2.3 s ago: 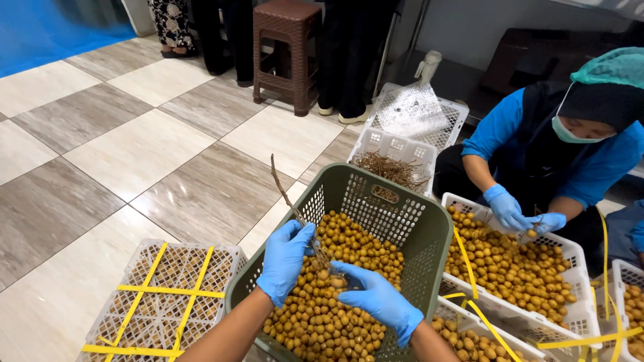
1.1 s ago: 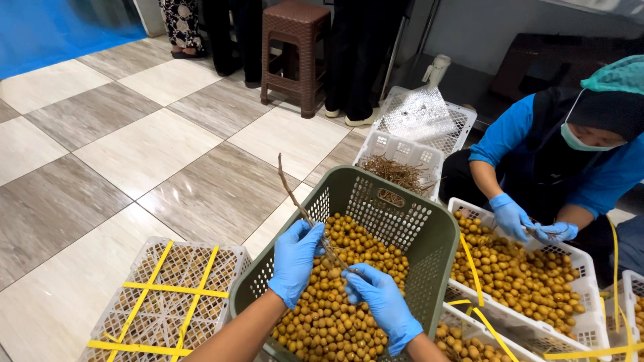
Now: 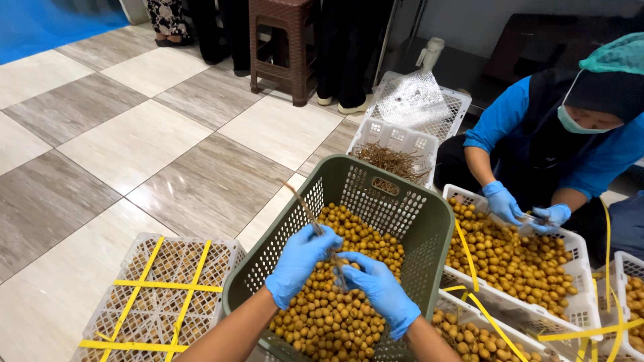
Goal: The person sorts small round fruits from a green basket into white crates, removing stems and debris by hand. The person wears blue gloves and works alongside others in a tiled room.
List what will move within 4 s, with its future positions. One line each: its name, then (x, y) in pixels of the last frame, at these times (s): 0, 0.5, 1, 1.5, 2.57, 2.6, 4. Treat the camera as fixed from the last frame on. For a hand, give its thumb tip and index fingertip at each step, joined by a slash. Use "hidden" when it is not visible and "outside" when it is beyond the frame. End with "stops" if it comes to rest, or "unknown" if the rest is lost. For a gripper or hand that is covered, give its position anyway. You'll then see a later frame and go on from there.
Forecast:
long brown longan branch: (316, 227) (324, 231) (318, 237) (324, 233) (344, 229) (344, 230) hidden
left hand: (331, 235)/(333, 237) (336, 266)/(334, 262) (338, 267)/(337, 270) (338, 264)/(330, 267) (329, 255)/(330, 252) (327, 253)/(329, 248) (327, 291)/(317, 270)
right hand: (345, 267)/(336, 256) (342, 276)/(340, 255) (346, 277)/(343, 257) (345, 274)/(345, 257) (346, 281)/(335, 277) (346, 281)/(336, 278) (469, 277)/(471, 278)

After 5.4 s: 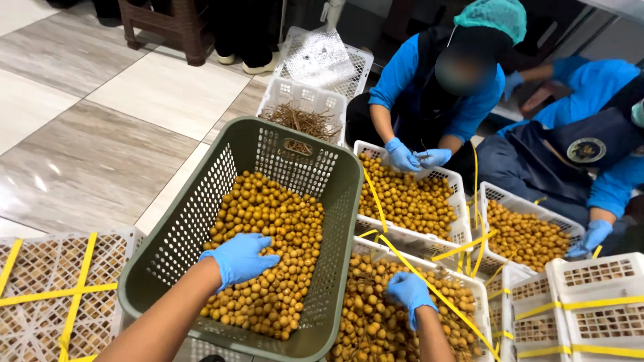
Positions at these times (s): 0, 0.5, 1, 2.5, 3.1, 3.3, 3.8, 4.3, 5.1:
forked longan twig with fruits: hidden (405, 293) (356, 246) (229, 238) (181, 300) (166, 320) (207, 259) (232, 230) (237, 235)
round yellow-brown longan fruit: hidden hidden (384, 236) (290, 216) (287, 234) hidden hidden hidden hidden
left hand: (277, 260)/(268, 241) (287, 259)/(279, 240) (354, 263)/(356, 233) (262, 221)/(262, 212) (243, 240)/(244, 242) (210, 239)/(215, 247) (152, 195)/(210, 194) (245, 236)/(253, 227) (241, 222)/(248, 231)
right hand: (388, 287)/(390, 287) (403, 275)/(408, 280) (379, 246)/(372, 233) (300, 210)/(280, 203) (291, 230)/(279, 223) (278, 243)/(268, 223) (230, 287)/(214, 270) (246, 253)/(242, 224) (279, 223)/(272, 211)

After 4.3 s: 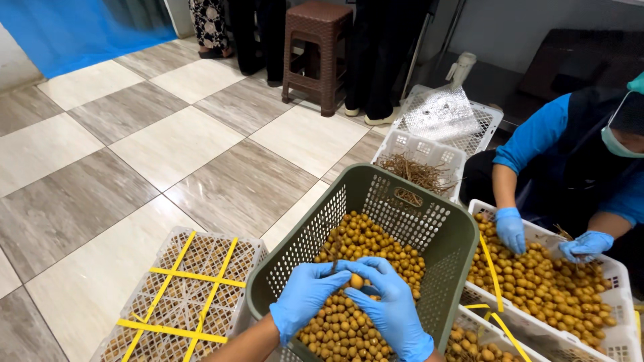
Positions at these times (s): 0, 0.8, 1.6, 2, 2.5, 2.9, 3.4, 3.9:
forked longan twig with fruits: (336, 269) (338, 274) (347, 276) (344, 275) (348, 271) (343, 266) (346, 269) (338, 262)
left hand: (346, 277)/(354, 271) (343, 263)/(348, 273) (351, 266)/(353, 276) (345, 263)/(347, 273) (350, 260)/(353, 268) (349, 257)/(356, 265) (351, 260)/(354, 268) (339, 249)/(346, 253)
right hand: (346, 294)/(347, 266) (379, 273)/(374, 260) (367, 274)/(358, 265) (353, 290)/(365, 271) (365, 273)/(369, 259) (382, 264)/(370, 258) (352, 285)/(353, 279) (376, 268)/(362, 273)

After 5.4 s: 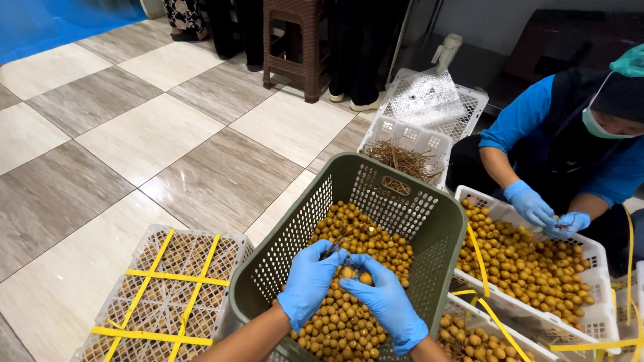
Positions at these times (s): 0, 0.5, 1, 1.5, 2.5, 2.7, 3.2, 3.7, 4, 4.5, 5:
forked longan twig with fruits: (337, 256) (343, 254) (346, 248) (332, 234) (394, 253) (457, 203) hidden hidden hidden hidden hidden
left hand: (343, 251)/(341, 260) (345, 243)/(346, 249) (351, 251)/(352, 255) (346, 245)/(349, 238) (374, 270)/(365, 214) (345, 239)/(331, 193) (326, 248)/(319, 224) (354, 290)/(344, 284) (357, 295)/(347, 287) (378, 298)/(368, 289) (469, 356)/(473, 319)
right hand: (344, 282)/(345, 266) (348, 273)/(340, 260) (348, 275)/(342, 274) (375, 261)/(370, 245) (381, 252)/(381, 235) (438, 195)/(444, 180) (467, 215)/(471, 206) outside outside outside outside

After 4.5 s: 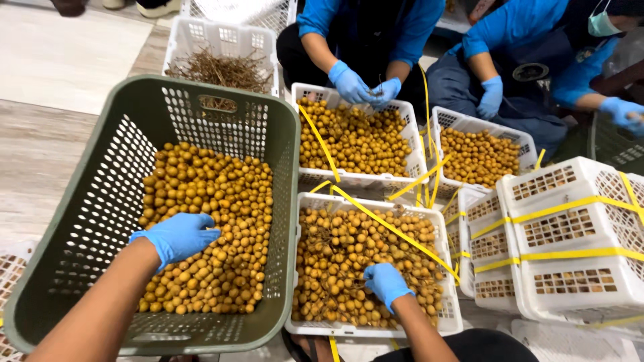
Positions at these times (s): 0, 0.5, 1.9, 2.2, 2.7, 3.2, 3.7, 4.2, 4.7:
short longan cluster on twig: (364, 282) (327, 246) (133, 233) (130, 233) (150, 221) (150, 217) (162, 215) (162, 213) (162, 208)
left hand: (218, 235)/(210, 229) (293, 252)/(292, 216) (137, 218)/(143, 224) (118, 205)/(129, 207) (133, 195)/(145, 192) (144, 202)/(152, 188) (166, 204)/(168, 207) (144, 196)/(154, 196) (156, 199)/(161, 197)
right hand: (366, 284)/(366, 278) (333, 236)/(340, 236) (154, 228)/(169, 214) (157, 251)/(145, 217) (175, 219)/(172, 196) (154, 232)/(155, 208) (174, 217)/(173, 197) (197, 211)/(183, 201) (188, 212)/(182, 198)

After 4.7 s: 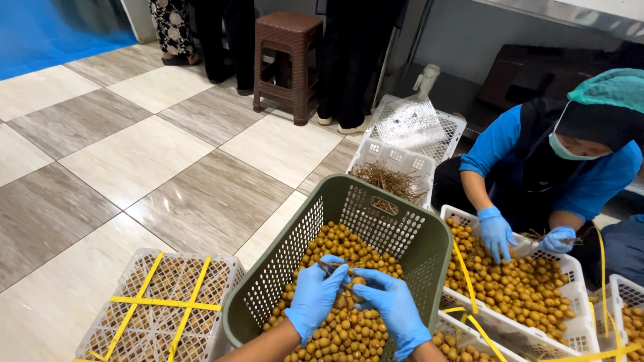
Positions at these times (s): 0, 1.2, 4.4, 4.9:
left hand: (346, 268)/(347, 267) (348, 283)/(343, 268) unknown

